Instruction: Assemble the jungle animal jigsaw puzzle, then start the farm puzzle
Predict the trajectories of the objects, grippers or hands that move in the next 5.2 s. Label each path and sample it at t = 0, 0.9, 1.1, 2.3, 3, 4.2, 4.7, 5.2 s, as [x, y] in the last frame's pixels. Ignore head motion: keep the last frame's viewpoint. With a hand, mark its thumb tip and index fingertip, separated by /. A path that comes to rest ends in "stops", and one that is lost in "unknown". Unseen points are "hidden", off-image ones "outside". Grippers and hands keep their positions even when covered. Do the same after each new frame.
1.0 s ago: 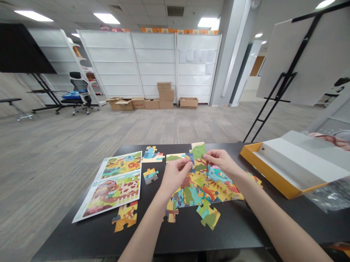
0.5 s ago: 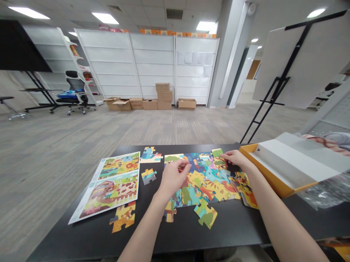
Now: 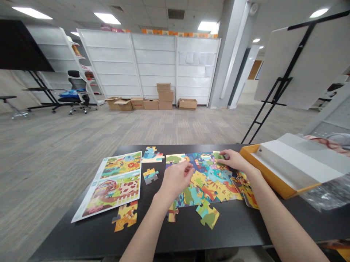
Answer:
blue elephant puzzle piece: [217, 175] [217, 175] [217, 175] [217, 175] [222, 184] stops
orange striped tiger puzzle piece: [230, 189] [230, 189] [230, 189] [230, 189] [231, 200] stops
left hand: [192, 170]/[193, 169] [200, 185]/[197, 183] [200, 185]/[197, 184] [202, 187]/[198, 185] stops
right hand: [217, 160]/[220, 157] [216, 162]/[218, 161] [215, 161]/[218, 159] [224, 168]/[226, 166] [225, 183]/[223, 175] [211, 157]/[215, 156] [216, 160]/[218, 155] [215, 157]/[218, 156]

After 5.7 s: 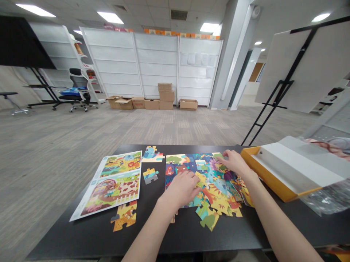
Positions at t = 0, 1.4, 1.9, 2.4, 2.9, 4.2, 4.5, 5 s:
right hand: [217, 158]/[223, 159] [220, 169]/[223, 165] [220, 168]/[223, 165] [217, 168]/[225, 167] [217, 168]/[225, 167] [207, 170]/[204, 162] [203, 171]/[199, 161] [205, 167]/[202, 156]

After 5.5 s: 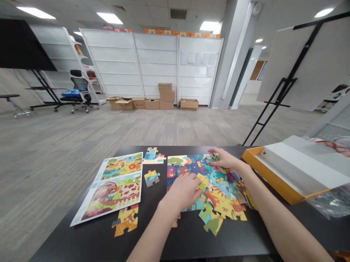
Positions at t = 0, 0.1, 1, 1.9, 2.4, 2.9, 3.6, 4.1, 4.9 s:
green and blue foliage puzzle piece: hidden hidden hidden hidden hidden [194, 201] [194, 200] [193, 178] [177, 174]
left hand: [203, 191]/[198, 188] [203, 191]/[199, 188] [202, 191]/[199, 188] [202, 192]/[199, 189] [200, 190]/[197, 187] [196, 184]/[196, 184] [189, 211]/[189, 193] [189, 188]/[187, 173] [171, 171]/[174, 165]
right hand: [211, 164]/[208, 153] [212, 163]/[209, 153] [216, 159]/[214, 155] [218, 163]/[217, 158] [217, 162]/[217, 157] [217, 161]/[217, 157] [217, 161]/[217, 157] [203, 167]/[201, 171] [192, 176]/[190, 175]

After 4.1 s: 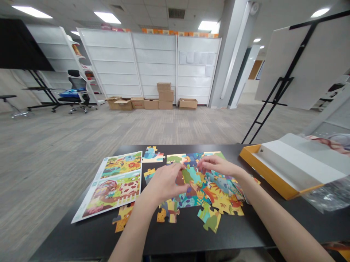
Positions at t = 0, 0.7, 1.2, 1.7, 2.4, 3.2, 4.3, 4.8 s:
green and blue foliage puzzle piece: [191, 175] [176, 170] [119, 166] [121, 171] [122, 179] stops
orange and yellow lion puzzle piece: [251, 197] [251, 197] [251, 197] [252, 195] [252, 193] hidden [242, 184] [242, 185]
dark blue jungle animal picture board: [201, 175] [201, 175] [201, 175] [201, 175] [201, 175] [199, 175] [195, 167] [196, 166]
left hand: [187, 184]/[186, 171] [170, 168]/[173, 162] [120, 174]/[117, 166] unknown
right hand: [201, 164]/[199, 168] [191, 173]/[188, 172] [235, 153]/[234, 152] [249, 183]/[253, 179] [243, 173]/[243, 167] [237, 193]/[233, 196] [242, 183]/[244, 174] [241, 173]/[243, 173]

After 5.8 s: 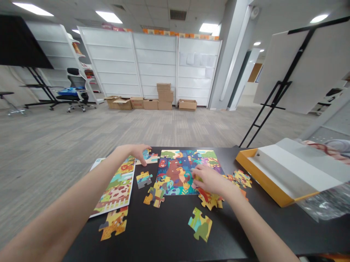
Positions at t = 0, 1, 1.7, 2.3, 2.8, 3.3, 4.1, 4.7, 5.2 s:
rainbow striped edge puzzle piece: [153, 158] [153, 159] [160, 163] [184, 167] [183, 174] [183, 168] [184, 151] stops
orange striped tiger puzzle piece: [212, 199] [216, 211] stops
left hand: [145, 165]/[152, 148] [148, 165]/[150, 157] [156, 171]/[157, 163] [188, 173]/[182, 167] [182, 179]/[180, 176] [176, 176]/[179, 174] [177, 186]/[176, 183] stops
right hand: [194, 181]/[194, 180] [207, 185]/[209, 184] [204, 183]/[206, 180] [180, 183]/[181, 171] [186, 175]/[191, 181] [187, 168]/[190, 170] [187, 149]/[187, 148] stops

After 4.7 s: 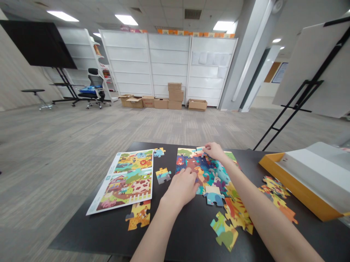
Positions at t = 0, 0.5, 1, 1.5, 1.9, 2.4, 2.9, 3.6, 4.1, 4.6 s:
rainbow striped edge puzzle piece: [200, 151] [198, 153] [195, 153] [193, 152] [192, 152] [197, 152] stops
light blue and yellow puzzle piece: [159, 152] [159, 152] [159, 152] [159, 152] [159, 152] [159, 152] [159, 154] [197, 170] [200, 171] [201, 172]
left hand: [197, 183]/[196, 181] [197, 183]/[196, 181] [197, 183]/[196, 181] [197, 184]/[195, 182] [197, 184]/[195, 182] [190, 179]/[189, 178] [171, 171]/[170, 168] [191, 175]/[192, 170] [192, 178]/[194, 173] [198, 182]/[198, 179]
right hand: [204, 150]/[204, 149] [204, 150]/[204, 149] [196, 156]/[194, 154] [194, 155]/[194, 154] [194, 155]/[193, 157] [168, 156]/[166, 153] [160, 158]/[160, 152] [194, 176]/[197, 174] [204, 174]/[207, 168] [205, 176]/[205, 172]

